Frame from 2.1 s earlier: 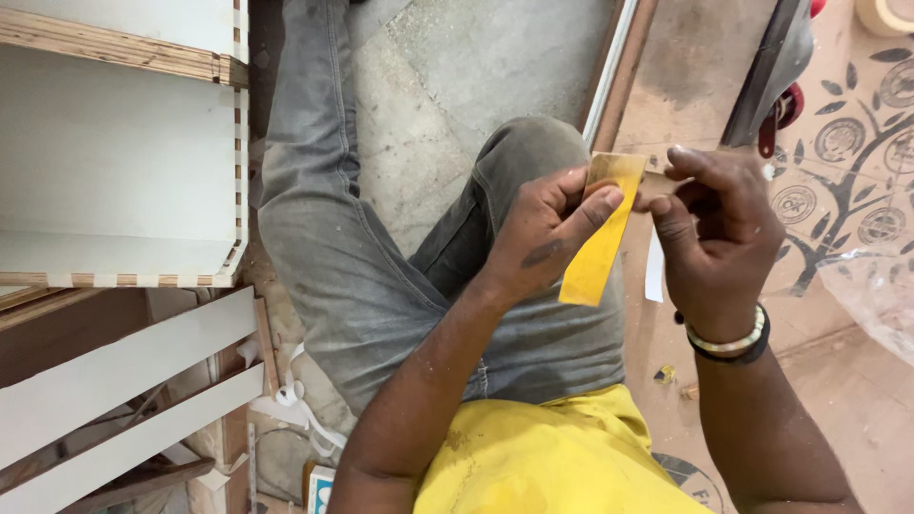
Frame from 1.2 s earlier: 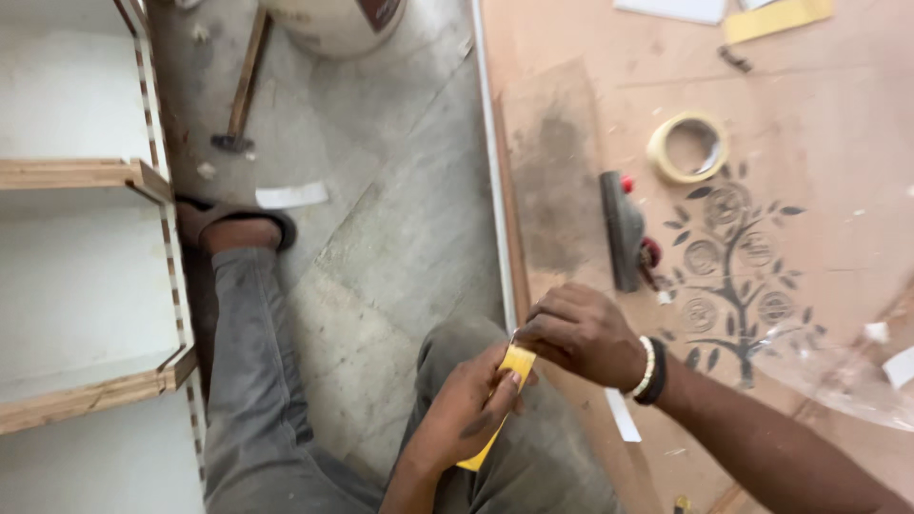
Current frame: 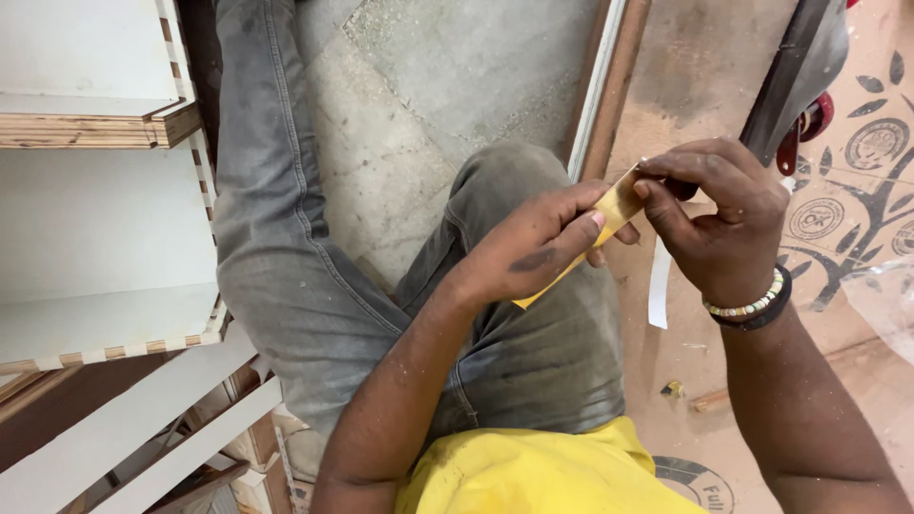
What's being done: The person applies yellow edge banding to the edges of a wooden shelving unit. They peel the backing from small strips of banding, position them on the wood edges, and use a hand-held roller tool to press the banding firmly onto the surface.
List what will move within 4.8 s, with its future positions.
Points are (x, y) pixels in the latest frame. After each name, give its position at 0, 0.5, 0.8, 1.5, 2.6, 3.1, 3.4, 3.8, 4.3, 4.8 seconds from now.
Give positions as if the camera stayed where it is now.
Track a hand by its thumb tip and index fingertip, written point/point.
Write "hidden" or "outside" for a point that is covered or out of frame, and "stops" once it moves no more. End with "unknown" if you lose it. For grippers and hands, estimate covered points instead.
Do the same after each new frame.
yellow-gold edge banding strip: (588, 236) (614, 219) (596, 210) (622, 195) (694, 138) (671, 97) (675, 99) (672, 101) (669, 103) (671, 93)
grey hand plane with red knob: (800, 79) (800, 79) (800, 79) (800, 79) (800, 79) (795, 80) (778, 95) (783, 105) (770, 125) (769, 137)
left hand: (605, 216)/(638, 208) (614, 216)/(635, 204) (608, 188)/(625, 187) (622, 192)/(638, 177) (703, 122)/(694, 115) (713, 96)/(736, 73) (718, 86)/(738, 75) (756, 35)/outside (761, 33)/outside (765, 30)/outside
right hand: (640, 178)/(653, 161) (648, 169)/(670, 173) (648, 190)/(659, 196) (648, 160)/(668, 160) (700, 167)/(741, 116) (790, 97)/(825, 72) (788, 99)/(793, 93) (788, 114)/(780, 115) (807, 102)/(784, 134) (807, 116)/(781, 139)

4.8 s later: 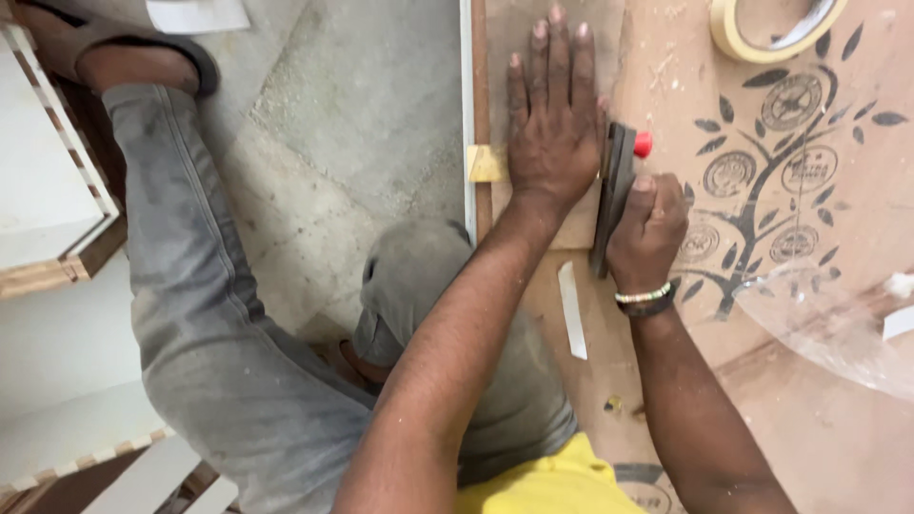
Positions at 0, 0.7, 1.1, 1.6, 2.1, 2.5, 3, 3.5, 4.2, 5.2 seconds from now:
yellow-gold edge banding strip: (534, 161) (541, 184) (533, 185) (533, 184) (533, 177) (534, 178) (533, 188) (529, 185) (542, 171) (538, 162)
grey hand plane with red knob: (618, 197) (619, 186) (612, 200) (613, 209) (617, 191) (622, 151) (618, 153) (616, 162) (621, 187) (622, 164)
left hand: (601, 98)/(577, 33) (589, 170)/(573, 114) (571, 201)/(581, 164) (570, 183)/(579, 159) (598, 126)/(572, 60) (598, 139)/(580, 76) (600, 133)/(586, 71) (603, 127)/(581, 60) (595, 188)/(598, 147) (589, 183)/(593, 144)
right hand: (646, 175)/(637, 190) (652, 158)/(643, 165) (646, 170)/(636, 173) (643, 177)/(634, 189) (651, 152)/(642, 172) (655, 125)/(649, 148) (655, 114)/(647, 136) (652, 121)/(639, 138) (657, 152)/(648, 169) (657, 143)/(651, 153)

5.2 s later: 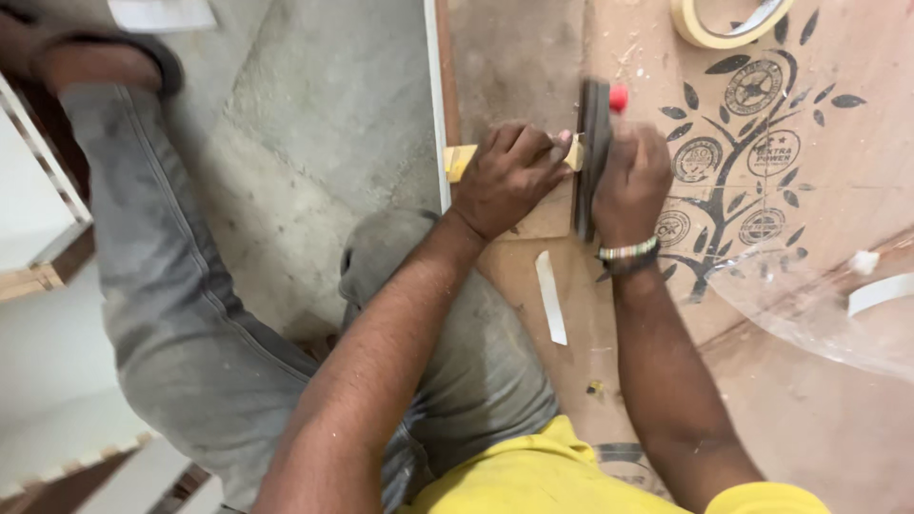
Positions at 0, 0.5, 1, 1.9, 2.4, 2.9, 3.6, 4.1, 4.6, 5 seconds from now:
yellow-gold edge banding strip: (514, 157) (516, 166) (517, 162) (518, 167) (521, 172) (516, 167) (520, 173) (520, 169) (519, 168) (541, 198)
grey hand plane with red knob: (597, 158) (593, 187) (598, 137) (596, 194) (595, 190) (593, 172) (600, 119) (604, 129) (605, 79) (646, 253)
left hand: (565, 178)/(568, 139) (568, 182)/(566, 141) (570, 180)/(567, 142) (569, 174)/(564, 144) (571, 181)/(570, 156) (569, 183)/(566, 149) (575, 187)/(571, 153) (573, 185)/(570, 152) (571, 185)/(573, 146) (568, 204)/(554, 180)
right hand: (630, 138)/(626, 147) (629, 146)/(624, 171) (643, 101)/(634, 131) (636, 153)/(628, 174) (635, 160)/(626, 176) (633, 145)/(625, 163) (645, 84)/(639, 112) (644, 97)/(639, 127) (662, 26)/(657, 42) (698, 205)/(706, 200)

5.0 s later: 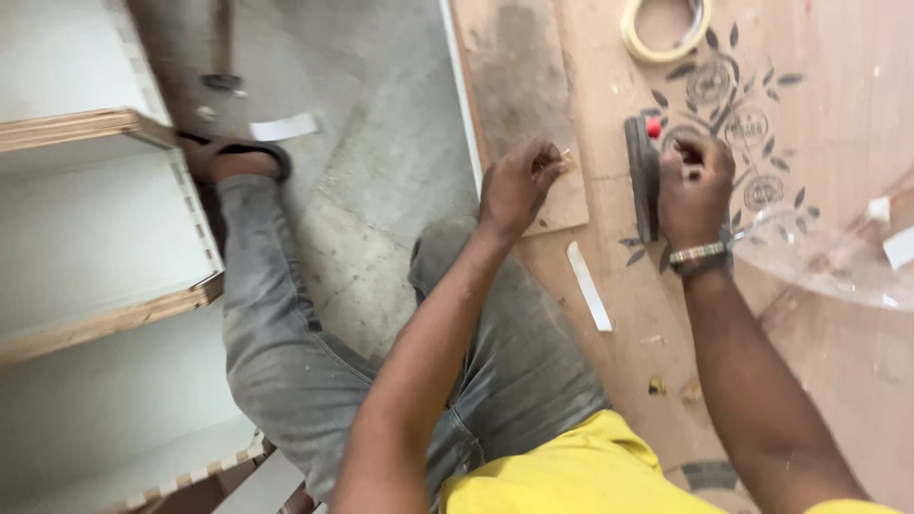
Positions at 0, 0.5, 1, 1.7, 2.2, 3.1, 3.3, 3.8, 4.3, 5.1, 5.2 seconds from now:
yellow-gold edge banding strip: (546, 168) (494, 392) (351, 337) (338, 303) (358, 304) (403, 322) (393, 319) (387, 315) (344, 316) (290, 337) (307, 318)
small white scrap of backing paper: hidden hidden hidden hidden hidden hidden hidden hidden (453, 280) (524, 214) (524, 214)
left hand: (566, 167)/(552, 154) (509, 359)/(494, 329) (333, 330)/(330, 284) (323, 276)/(322, 237) (358, 304)/(349, 286) (386, 334)/(394, 310) (389, 329)/(395, 308) (412, 345)/(407, 320) (383, 358)/(382, 337) (290, 329)/(287, 307) (302, 311)/(302, 288)
right hand: (671, 154)/(678, 151) (545, 326)/(565, 301) (375, 265)/(377, 268) (371, 244)/(385, 238) (416, 303)/(427, 257) (477, 281)/(465, 276) (483, 270)/(472, 263) (467, 297)/(469, 295) (435, 301)/(438, 301) (553, 236)/(552, 232) (560, 251)/(558, 244)

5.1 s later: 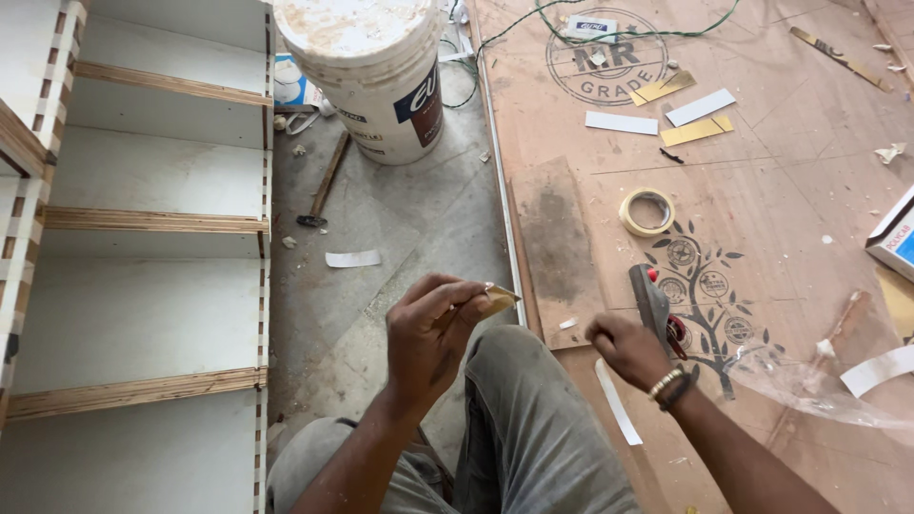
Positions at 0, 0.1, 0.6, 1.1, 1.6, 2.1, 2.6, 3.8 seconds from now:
yellow-gold edge banding strip: (483, 306) (489, 299) (516, 313) (511, 319) (469, 282) (484, 214) (438, 191) hidden
left hand: (488, 296)/(484, 286) (492, 290)/(489, 279) (520, 291)/(517, 282) (512, 297)/(510, 286) (465, 253)/(465, 248) (480, 204)/(482, 201) (412, 190)/(420, 180) unknown
right hand: (595, 332)/(593, 331) (600, 348)/(597, 345) (533, 309)/(541, 250) (531, 323)/(538, 281) (618, 406)/(632, 380) (597, 418)/(620, 388) (530, 301)/(540, 282) unknown

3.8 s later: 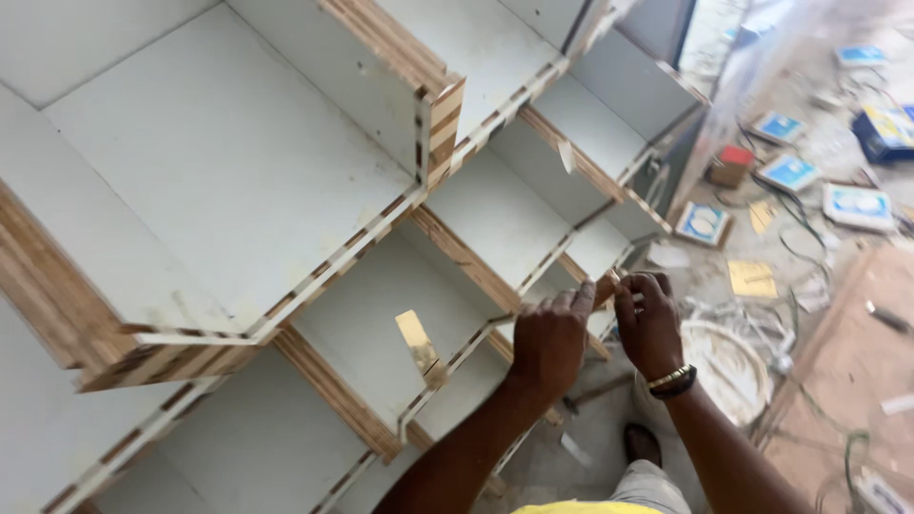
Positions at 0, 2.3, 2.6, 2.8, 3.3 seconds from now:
yellow-gold edge banding strip: (600, 291) hidden hidden hidden outside
right hand: (621, 287)/(626, 283) (593, 35)/(604, 33) (597, 40)/(610, 44) (592, 49)/(608, 51) (568, 51)/(599, 45)

